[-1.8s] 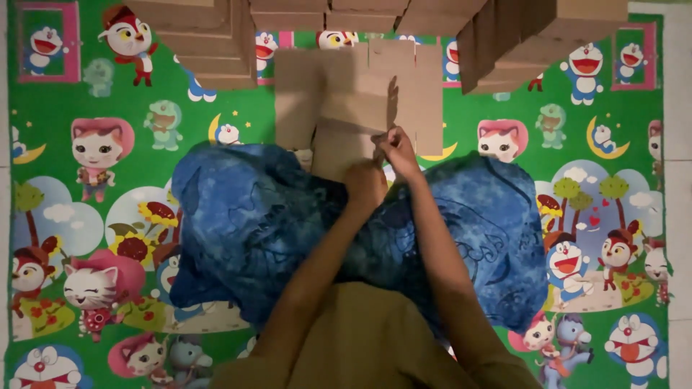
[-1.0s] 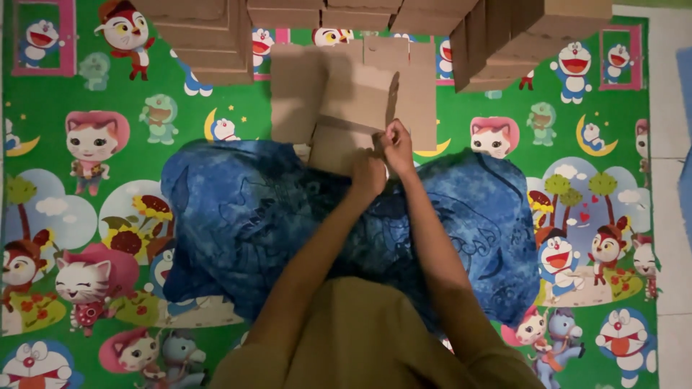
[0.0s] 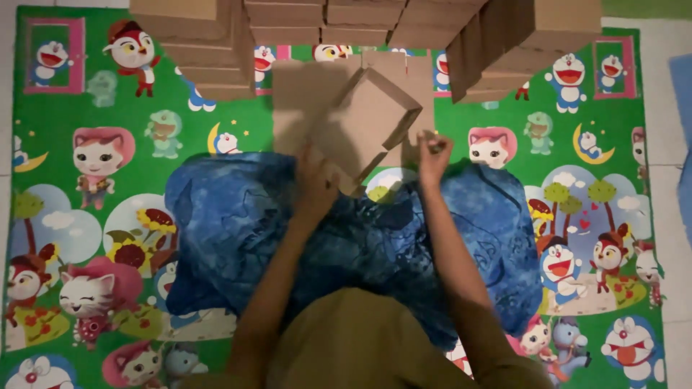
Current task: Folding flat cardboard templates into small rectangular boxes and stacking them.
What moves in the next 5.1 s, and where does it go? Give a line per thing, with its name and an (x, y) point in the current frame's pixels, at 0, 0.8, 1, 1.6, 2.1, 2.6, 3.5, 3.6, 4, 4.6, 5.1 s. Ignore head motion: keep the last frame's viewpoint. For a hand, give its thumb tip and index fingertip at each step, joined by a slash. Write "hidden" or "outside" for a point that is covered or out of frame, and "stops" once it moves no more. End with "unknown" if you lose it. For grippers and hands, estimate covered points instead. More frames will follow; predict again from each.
small brown cardboard box with hinged lid: (362, 128) (356, 126) (353, 132) (349, 127) (347, 127) (348, 129) (381, 120) (380, 124) (350, 115) stops
left hand: (339, 171)/(335, 157) (385, 148)/(378, 151) (374, 150)/(366, 163) (377, 146)/(382, 142) (376, 150)/(382, 143) (386, 152)/(379, 149) (340, 137)/(321, 115) (335, 148)/(318, 126) (323, 151)/(318, 143) (320, 155)/(322, 162) (331, 142)/(320, 123)
right hand: (417, 134)/(435, 132) (409, 137)/(412, 135) (402, 144)/(404, 145) (382, 148)/(383, 148) (379, 150)/(382, 152) (380, 147)/(397, 136) (396, 141)/(405, 140) (402, 142)/(418, 146) (390, 158)/(394, 149) (382, 157)/(387, 154) (388, 149)/(393, 144)

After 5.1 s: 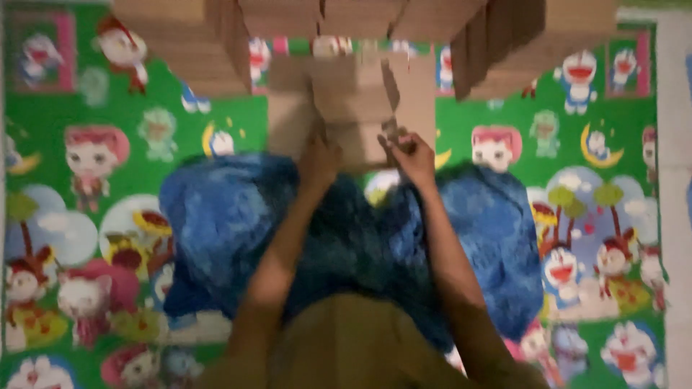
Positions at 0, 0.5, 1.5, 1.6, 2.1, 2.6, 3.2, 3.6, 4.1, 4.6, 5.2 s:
left hand: (333, 143)/(321, 123) (332, 132)/(331, 126) (334, 135)/(329, 113) (332, 134)/(329, 113) (330, 133)/(331, 118) (333, 136)/(318, 120) (333, 140)/(325, 126) (335, 143)/(328, 131) (331, 144)/(325, 133) (333, 157)/(320, 130) (324, 153)/(314, 130)
right hand: (393, 149)/(399, 143) (397, 128)/(397, 119) (396, 121)/(395, 119) (394, 120)/(394, 118) (393, 125)/(394, 120) (398, 141)/(398, 128) (395, 145)/(400, 128) (393, 143)/(399, 127) (391, 142)/(397, 129) (392, 142)/(399, 150) (384, 163)/(394, 155)

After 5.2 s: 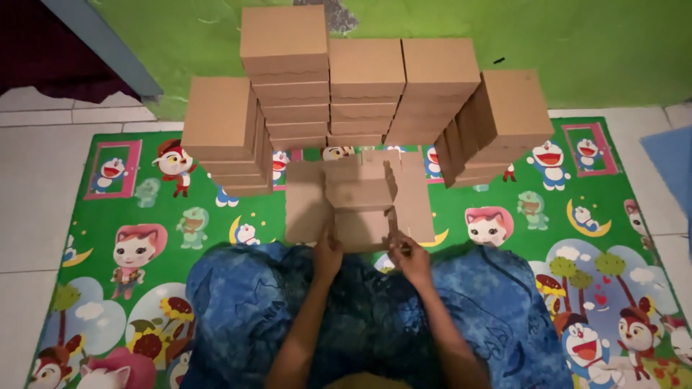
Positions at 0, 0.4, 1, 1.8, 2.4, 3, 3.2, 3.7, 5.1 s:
small brown cardboard box with hinged lid: (361, 206) (361, 206) (362, 206) (362, 202) (358, 199) (362, 201) (371, 209) (365, 241) (352, 244)
left hand: (337, 243)/(327, 224) (352, 256)/(344, 247) (347, 251)/(342, 248) (335, 235)/(330, 230) (339, 213)/(333, 205) (337, 215)/(338, 208) (348, 231)/(344, 220) (383, 247)/(370, 233) (382, 246)/(372, 242)
right hand: (391, 248)/(400, 241) (392, 252)/(393, 243) (396, 248)/(396, 248) (404, 231)/(407, 230) (393, 227)/(397, 219) (393, 185)/(395, 180) (409, 186)/(412, 182) (411, 237)/(412, 232) (386, 245)/(383, 241)

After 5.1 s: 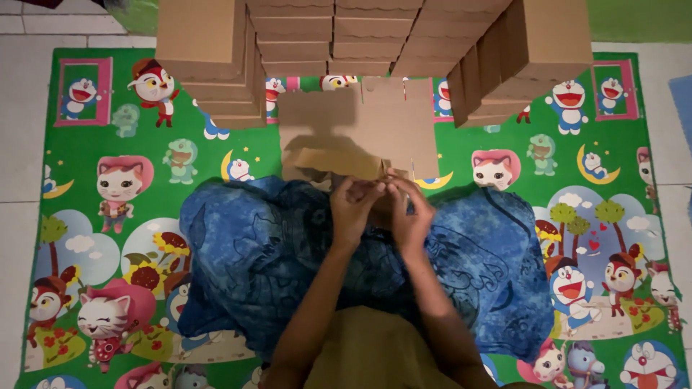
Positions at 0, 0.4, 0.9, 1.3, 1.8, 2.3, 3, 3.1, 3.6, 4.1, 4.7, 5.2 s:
small brown cardboard box with hinged lid: (351, 182) (349, 174) (348, 179) (355, 176) (347, 169) (382, 177) (348, 160) (347, 160) (351, 160) (347, 164) (346, 158) (349, 154)
left hand: (383, 186)/(372, 181) (379, 182)/(365, 170) (370, 188)/(367, 189) (376, 184)/(378, 185) (383, 189)/(370, 170) (321, 180)/(320, 171) (370, 211)/(364, 199) (368, 218)/(362, 199) (349, 234)/(345, 215) (345, 221)/(344, 216) (352, 206)/(347, 208) (355, 211)/(358, 208)
right hand: (389, 184)/(386, 180) (375, 196)/(368, 188) (367, 199)/(375, 180) (373, 194)/(380, 181) (382, 180)/(392, 161) (361, 157)/(367, 152) (374, 217)/(366, 213) (372, 212)/(369, 209) (358, 210)/(383, 201) (360, 212)/(360, 206) (366, 212)/(367, 215) (364, 211)/(366, 209)

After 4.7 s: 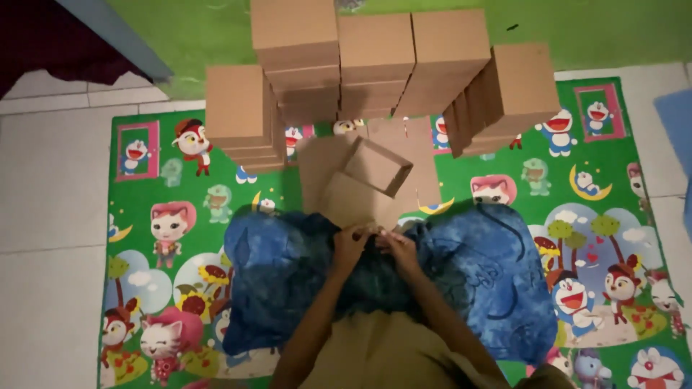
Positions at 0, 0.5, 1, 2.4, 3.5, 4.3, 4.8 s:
left hand: (371, 227)/(367, 230) (375, 232)/(377, 228) (386, 238)/(383, 229) (362, 233)/(364, 229) (349, 217)/(347, 217) (361, 209)/(350, 194) (361, 207)/(342, 191)
right hand: (385, 232)/(385, 234) (382, 231)/(384, 229) (386, 234)/(388, 231) (395, 212)/(397, 197) (399, 226)/(401, 209) (419, 192)/(442, 181) (414, 197)/(407, 175)

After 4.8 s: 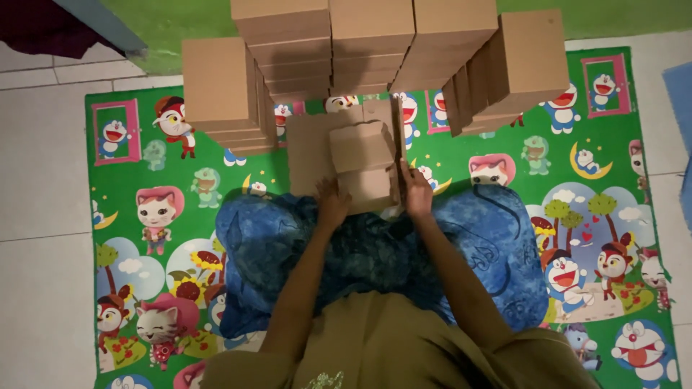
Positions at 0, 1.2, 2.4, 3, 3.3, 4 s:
small brown cardboard box with hinged lid: (363, 169) (366, 161) (367, 168) (369, 158) (374, 157) (378, 170)
left hand: (351, 191)/(331, 174) (347, 192)/(332, 174) (346, 182)/(335, 169) (350, 142)/(340, 132) (364, 144)/(333, 120) (356, 173)/(360, 151)
right hand: (407, 180)/(400, 158) (388, 179)/(399, 164) (395, 173)/(402, 182) (398, 141)/(406, 118) (405, 142)/(413, 113) (411, 165)/(399, 149)

